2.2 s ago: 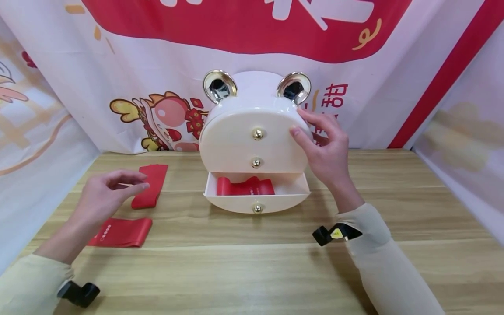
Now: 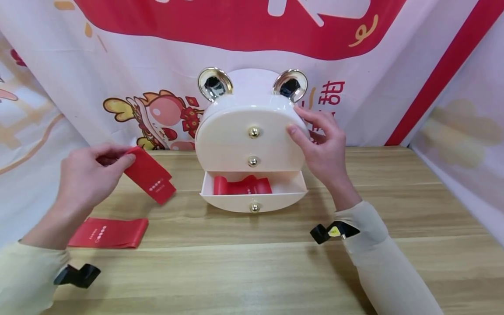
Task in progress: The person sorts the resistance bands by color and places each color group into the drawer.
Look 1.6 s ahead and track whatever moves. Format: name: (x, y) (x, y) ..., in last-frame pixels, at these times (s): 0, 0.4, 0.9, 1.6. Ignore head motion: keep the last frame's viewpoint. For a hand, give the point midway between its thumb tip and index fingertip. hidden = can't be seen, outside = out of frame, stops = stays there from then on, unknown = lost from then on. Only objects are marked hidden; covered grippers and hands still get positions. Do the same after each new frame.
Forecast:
red resistance band: (150, 175) (161, 172) (181, 169) hidden
left hand: (131, 153) (148, 148) (163, 144) unknown

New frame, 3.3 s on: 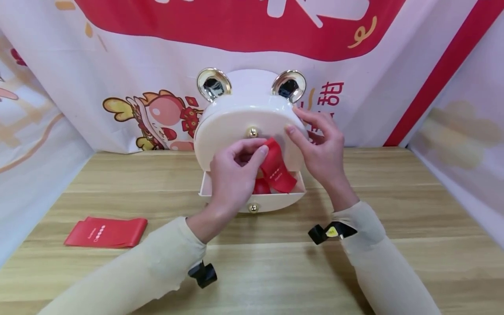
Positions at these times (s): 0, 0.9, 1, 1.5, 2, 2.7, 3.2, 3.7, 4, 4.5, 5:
red resistance band: (276, 167) (262, 185) (259, 185) (249, 185) stops
red resistance band: (106, 233) (106, 233) (106, 233) (106, 233) (106, 233) (106, 233) (106, 233) (107, 233) (109, 232) (109, 231) (125, 227)
left hand: (264, 143) (250, 179) (247, 180) (230, 180) (206, 173) (148, 188) (142, 219) (142, 226) (138, 226) (137, 226) (134, 218)

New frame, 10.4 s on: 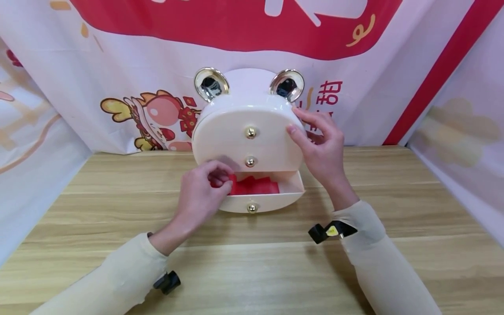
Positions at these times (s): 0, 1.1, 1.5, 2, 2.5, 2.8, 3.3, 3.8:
white drawer with gold knob: (251, 196) (251, 196) (251, 196) (252, 197) (249, 193) (249, 189) (250, 184) (250, 182)
left hand: (230, 177) (245, 211) (249, 211) (248, 209) (244, 205) (246, 201) (246, 194) (247, 190)

